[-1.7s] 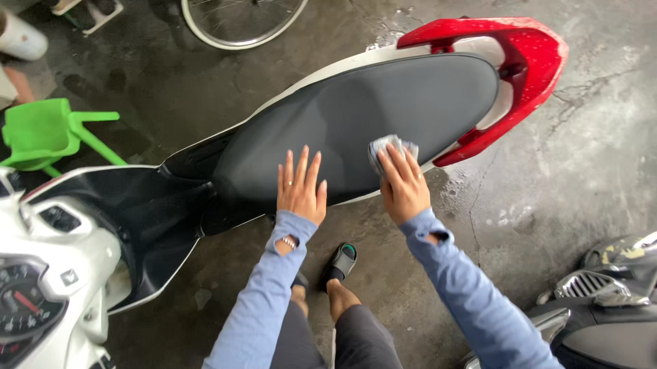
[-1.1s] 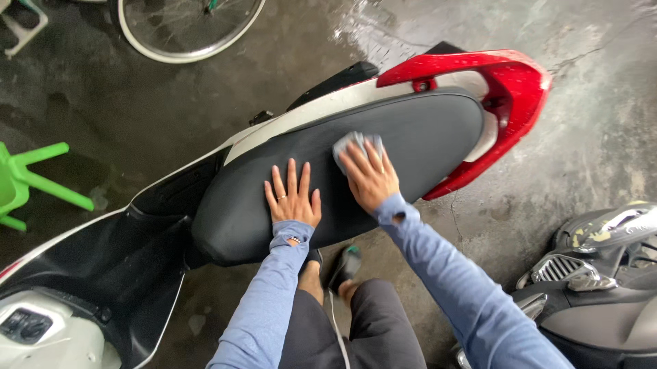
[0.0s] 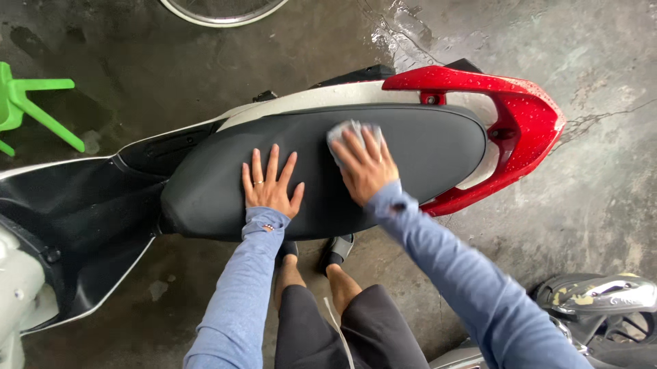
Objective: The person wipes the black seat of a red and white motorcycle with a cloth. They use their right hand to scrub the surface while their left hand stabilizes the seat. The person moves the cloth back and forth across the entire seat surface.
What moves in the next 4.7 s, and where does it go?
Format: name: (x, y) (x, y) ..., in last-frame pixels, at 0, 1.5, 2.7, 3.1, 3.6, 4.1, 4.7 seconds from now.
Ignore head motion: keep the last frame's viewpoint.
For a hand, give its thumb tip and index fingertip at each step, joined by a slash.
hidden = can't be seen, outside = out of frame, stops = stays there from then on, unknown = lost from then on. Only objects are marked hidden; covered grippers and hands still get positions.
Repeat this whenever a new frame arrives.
small grey cloth: (355, 141) (440, 85) (560, 97) (543, 132) (499, 96) (459, 143) (472, 129)
left hand: (302, 183)/(296, 152) (310, 162)/(303, 121) (327, 146)/(327, 100) (328, 134)/(328, 87) (321, 128)/(321, 77) stops
right hand: (343, 156)/(335, 131) (409, 121)/(414, 80) (507, 128)/(532, 86) (498, 155)/(533, 119) (457, 133)/(471, 92) (434, 161)/(449, 117) (445, 151)/(458, 112)

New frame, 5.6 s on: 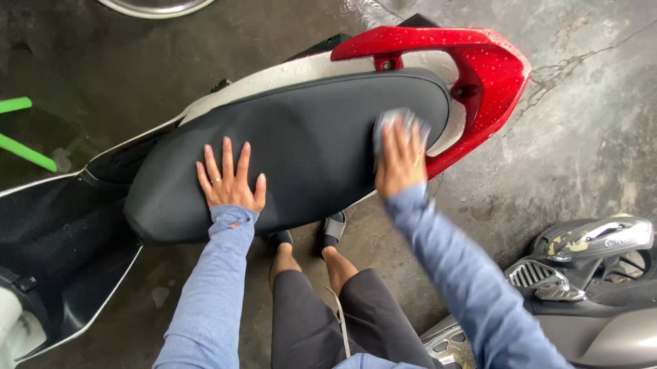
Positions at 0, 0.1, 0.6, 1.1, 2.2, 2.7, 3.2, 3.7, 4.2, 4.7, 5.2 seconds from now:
small grey cloth: (400, 131) (393, 156) (406, 117) (377, 147) (310, 93) (281, 131) (313, 124) (352, 169) (374, 164) (380, 152) (374, 159)
right hand: (381, 156)/(384, 129) (381, 165)/(381, 138) (384, 146)/(387, 118) (362, 162)/(362, 136) (305, 122)/(289, 98) (274, 139)/(256, 121) (301, 156)/(288, 136) (347, 183)/(334, 163) (358, 184)/(359, 159) (361, 176)/(362, 150) (362, 175)/(362, 151)

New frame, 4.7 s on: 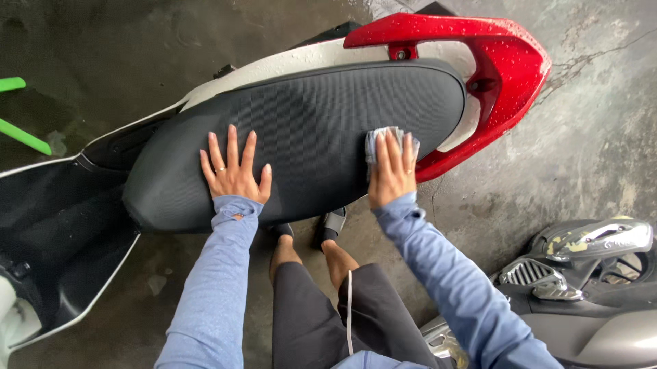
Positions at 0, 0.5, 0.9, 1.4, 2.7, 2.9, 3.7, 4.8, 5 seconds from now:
small grey cloth: (391, 149) (384, 156) (401, 135) (384, 169) (280, 76) (274, 106) (326, 149) (383, 156) (406, 154)
right hand: (371, 172)/(373, 146) (371, 172)/(373, 147) (381, 159)/(382, 134) (374, 180)/(372, 156) (268, 107)/(251, 83) (271, 116)/(250, 98) (315, 178)/(304, 155) (376, 170)/(374, 141) (395, 158)/(407, 132)

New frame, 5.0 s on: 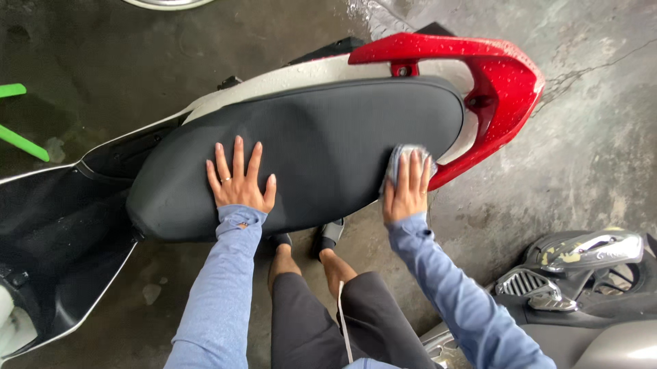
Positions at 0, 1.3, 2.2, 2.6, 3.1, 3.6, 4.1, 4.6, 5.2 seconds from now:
small grey cloth: (410, 166) (307, 122) (291, 124) (316, 119) (346, 179) (415, 142) (413, 135) (319, 98) (294, 124)
left hand: (273, 175)/(261, 142) (271, 174)/(259, 142) (272, 175)/(261, 143) (273, 175)/(262, 143) (274, 178)/(262, 144) (272, 176)/(260, 143) (272, 176)/(259, 143) (272, 178)/(259, 145) (329, 139)/(311, 110)
right hand: (399, 169)/(411, 145) (301, 132)/(286, 106) (285, 133)/(269, 111) (307, 146)/(294, 120) (335, 200)/(329, 176) (389, 167)/(392, 139) (397, 143)/(409, 115) (300, 131)/(289, 99) (350, 149)/(348, 117)

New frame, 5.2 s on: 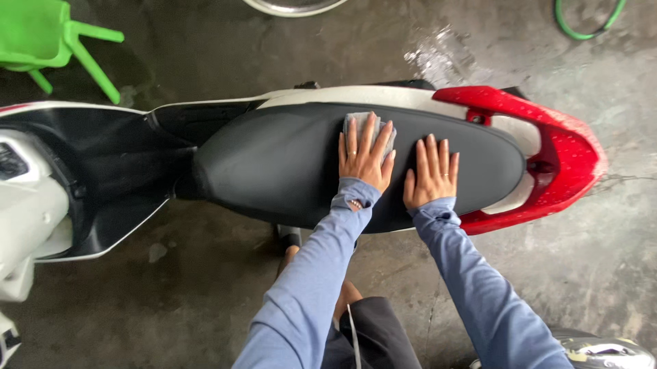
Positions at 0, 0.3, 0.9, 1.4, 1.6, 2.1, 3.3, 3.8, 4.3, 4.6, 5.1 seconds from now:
small grey cloth: (369, 134) (344, 120) (340, 138) (311, 136) (286, 129) (302, 169) (335, 198) (334, 199) (343, 201) (340, 197) (350, 157)
left hand: (394, 157)/(390, 126) (365, 139)/(365, 114) (350, 158)/(353, 134) (327, 151)/(324, 129) (312, 143)/(310, 123) (307, 168)/(308, 152) (343, 210)/(346, 191) (334, 194)/(336, 188) (352, 214)/(356, 195) (350, 210)/(353, 191) (354, 159)/(359, 139)

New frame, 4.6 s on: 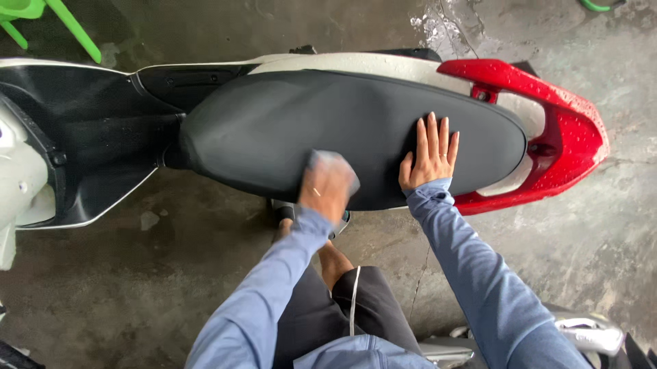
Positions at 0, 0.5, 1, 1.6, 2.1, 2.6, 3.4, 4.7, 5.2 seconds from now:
small grey cloth: (333, 172) (344, 131) (356, 97) (343, 96) (321, 92) (323, 123) (265, 121) (305, 166) (356, 187)
left hand: (342, 186)/(346, 166) (349, 133)/(355, 112) (367, 116)/(369, 87) (353, 110)/(355, 86) (340, 108)/(341, 83) (329, 125)/(332, 105) (293, 133)/(290, 112) (310, 172)/(320, 158) (352, 178)/(347, 155)

